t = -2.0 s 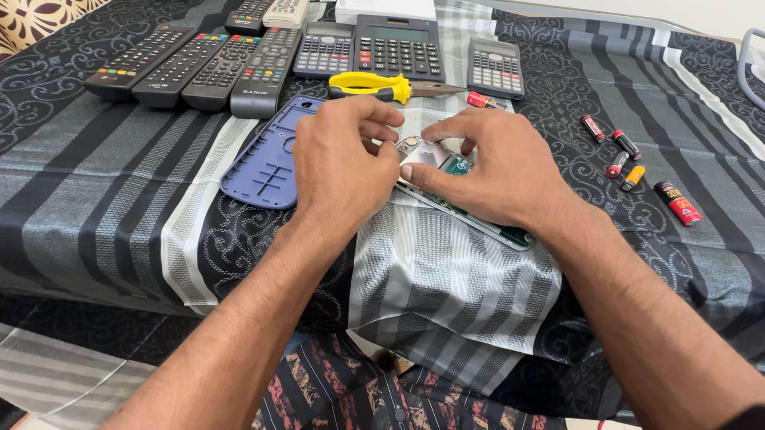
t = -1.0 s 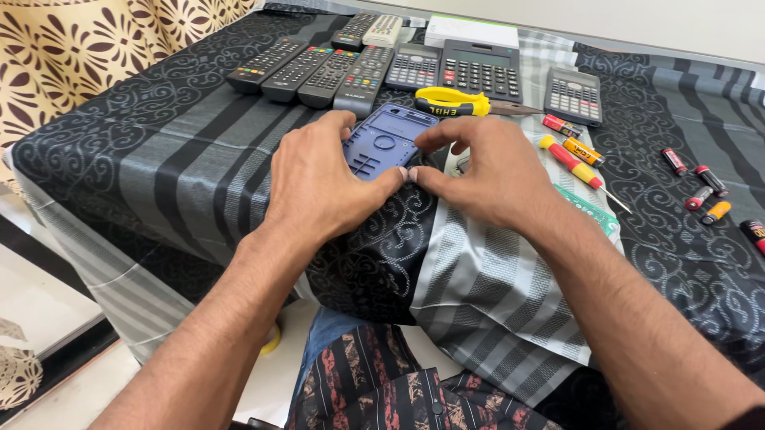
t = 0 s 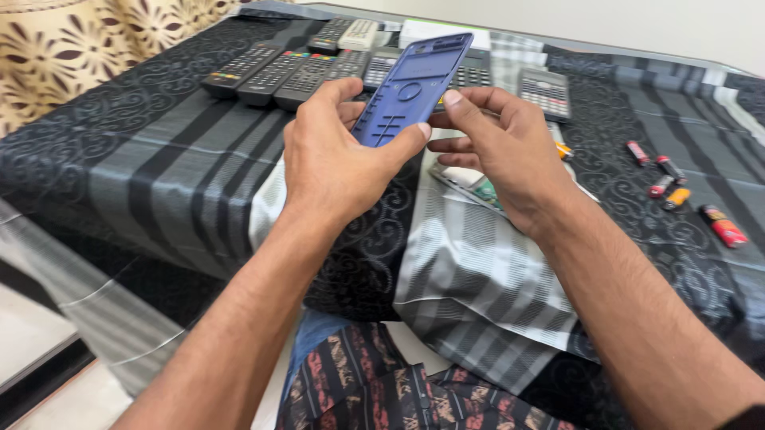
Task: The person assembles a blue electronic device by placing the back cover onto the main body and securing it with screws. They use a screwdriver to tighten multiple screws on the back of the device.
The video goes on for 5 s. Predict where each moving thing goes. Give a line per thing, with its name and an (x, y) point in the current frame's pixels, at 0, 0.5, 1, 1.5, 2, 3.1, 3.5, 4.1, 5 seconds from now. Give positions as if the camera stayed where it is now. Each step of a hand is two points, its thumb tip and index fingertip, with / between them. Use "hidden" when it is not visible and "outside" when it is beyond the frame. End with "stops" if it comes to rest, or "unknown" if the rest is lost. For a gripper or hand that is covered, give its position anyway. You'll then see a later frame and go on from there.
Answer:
blue plastic back cover: (409, 92) (509, 98) (511, 118) (539, 104) (535, 154) (480, 168) (477, 169) (479, 170) (483, 173)
calculator body with green circuit board: (480, 190) (480, 190) (480, 190) (480, 190) (499, 186) (463, 194) (461, 195) (463, 195) (475, 198)
left hand: (418, 133)/(350, 85) (511, 148)/(440, 82) (462, 141)/(461, 128) (449, 160)/(434, 122) (434, 191)/(460, 74) (414, 208)/(419, 83) (416, 195)/(424, 90) (415, 192)/(427, 96) (417, 191)/(433, 138)
right hand: (456, 98)/(441, 105) (562, 88)/(511, 82) (580, 105)/(512, 108) (565, 127)/(553, 101) (539, 191)/(558, 134) (491, 209)/(488, 132) (485, 212)/(485, 137) (488, 214)/(489, 154) (515, 217)/(511, 167)

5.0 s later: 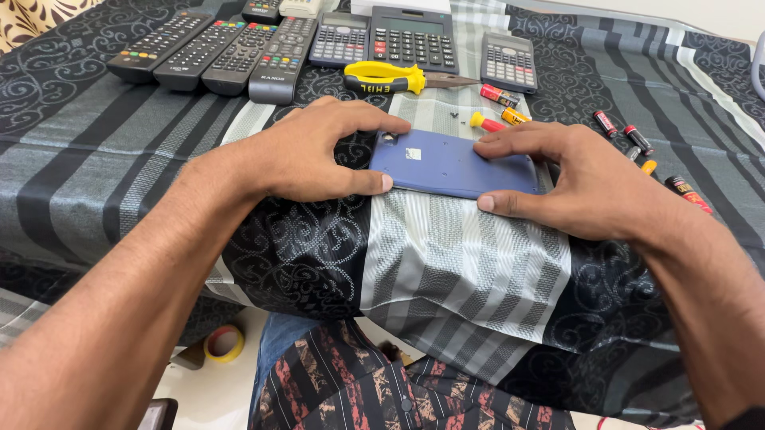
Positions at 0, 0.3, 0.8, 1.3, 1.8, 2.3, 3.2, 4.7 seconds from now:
blue plastic back cover: (452, 165) (457, 163) (460, 156) (463, 150) (466, 137) (466, 130) (477, 118) (458, 90)
left hand: (380, 188)/(397, 127) (384, 192)/(399, 85) (395, 178)/(403, 68) (389, 95)/(401, 107) (395, 72)/(411, 84) (395, 77)/(402, 108) (419, 87)/(406, 48) (448, 91)/(454, 62)
right hand: (487, 213)/(482, 156) (485, 217)/(490, 125) (488, 121)/(482, 126) (495, 115)/(486, 113) (505, 104)/(492, 103) (502, 102)/(492, 95) (512, 97)/(509, 78) (522, 74)/(531, 56)

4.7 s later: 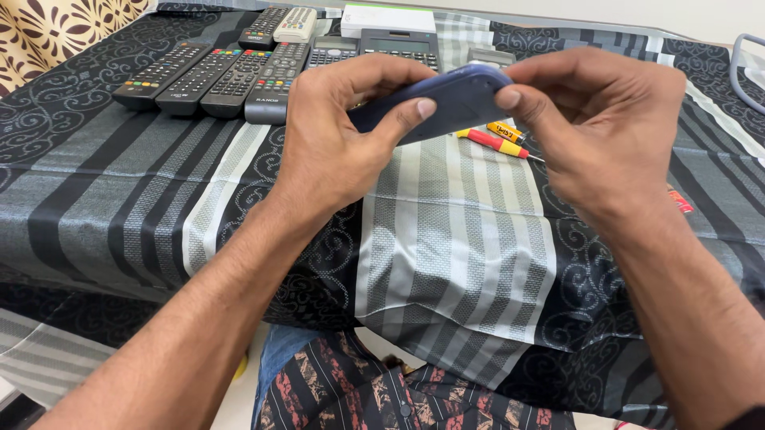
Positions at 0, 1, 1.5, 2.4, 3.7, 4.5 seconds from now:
blue plastic back cover: (440, 104) (441, 102) (420, 110) (401, 128) (423, 136) (423, 143)
calculator body with green circuit board: hidden hidden (410, 82) hidden (438, 113) (443, 115)
left hand: (430, 106)/(435, 79) (423, 80)/(422, 49) (413, 103)/(417, 80) (415, 127)/(414, 109) (409, 123)/(410, 98) (429, 125)/(428, 107)
right hand: (498, 88)/(505, 71) (478, 85)/(491, 53) (439, 104)/(447, 72) (420, 123)/(430, 105) (470, 129)/(473, 106) (475, 131)/(479, 104)

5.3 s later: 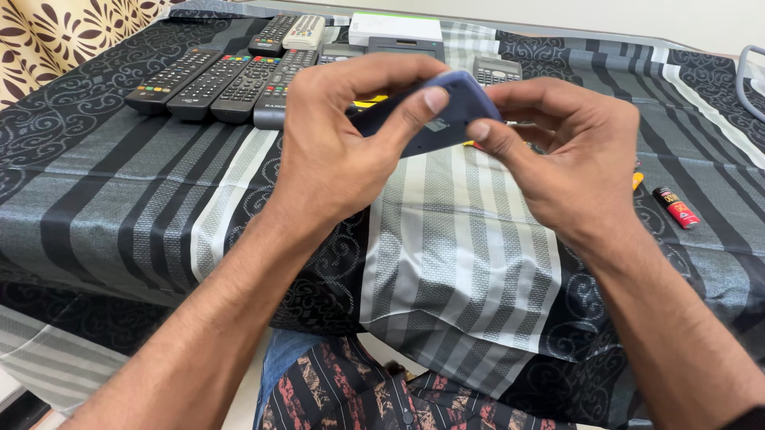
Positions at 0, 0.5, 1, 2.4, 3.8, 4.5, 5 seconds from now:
blue plastic back cover: (424, 119) (437, 109) (442, 130) (463, 158) (443, 179) stops
calculator body with green circuit board: (445, 76) (443, 71) (456, 105) (469, 137) hidden hidden hidden
left hand: (447, 93)/(447, 72) (460, 100)/(459, 82) (439, 120)/(439, 101) (465, 146)/(460, 135) (398, 147)/(402, 134) (397, 147)/(406, 137) (421, 204)/(405, 139)
right hand: (470, 125)/(476, 95) (485, 99)/(495, 78) (493, 144)/(502, 105) (499, 141)/(502, 133) (509, 145)/(508, 135) (489, 154)/(487, 144) (467, 222)/(472, 142)

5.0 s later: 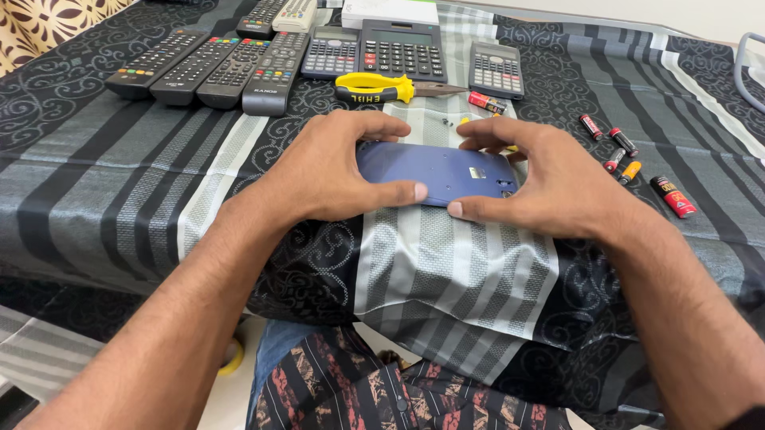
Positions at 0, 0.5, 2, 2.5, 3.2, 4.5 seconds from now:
blue plastic back cover: (435, 173) (404, 161) (407, 148) (401, 152) (401, 151) (413, 152)
left hand: (416, 197)/(400, 131) (384, 183)/(370, 139) (409, 178)/(399, 122) (404, 181)/(398, 125) (406, 183)/(398, 126) (407, 173)/(404, 137)
right hand: (461, 215)/(467, 134) (429, 199)/(431, 143) (428, 154)/(428, 149) (433, 161)/(429, 152) (431, 164)/(420, 150) (487, 131)/(499, 115)

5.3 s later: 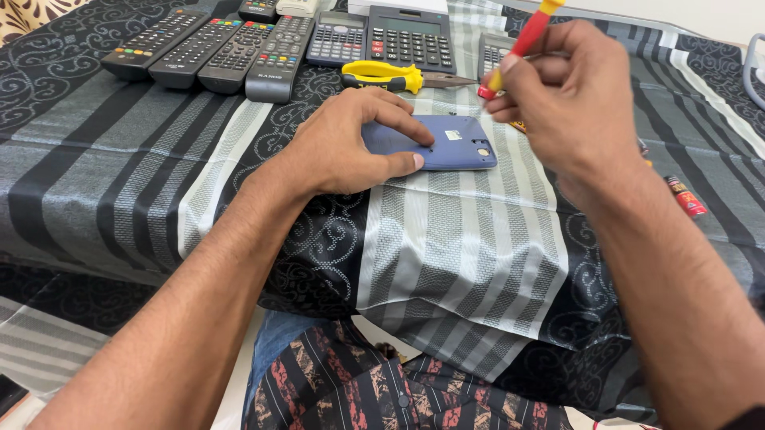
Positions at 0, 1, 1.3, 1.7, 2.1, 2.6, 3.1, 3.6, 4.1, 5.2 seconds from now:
blue plastic back cover: (423, 143) (423, 147) (423, 147) (424, 147) (426, 149) (431, 148) (431, 150) (433, 153) (433, 155) (434, 146)
red and yellow screwdriver: (516, 53) (471, 71) (476, 73) (477, 71) (458, 67) (461, 70) (452, 66) (452, 67) (451, 66) (460, 65)
left hand: (415, 168)/(426, 138) (415, 171)/(425, 143) (414, 171)/(426, 145) (414, 171)/(426, 146) (416, 169)/(427, 146) (422, 165)/(428, 144) (436, 153)/(424, 146) stops
right hand: (509, 59)/(515, 57) (461, 79)/(472, 57) (464, 82)/(480, 58) (463, 82)/(479, 59) (449, 89)/(456, 61) (447, 87)/(459, 69) (430, 80)/(440, 63) (432, 93)/(435, 79) (424, 94)/(442, 75) (446, 80)/(437, 50)

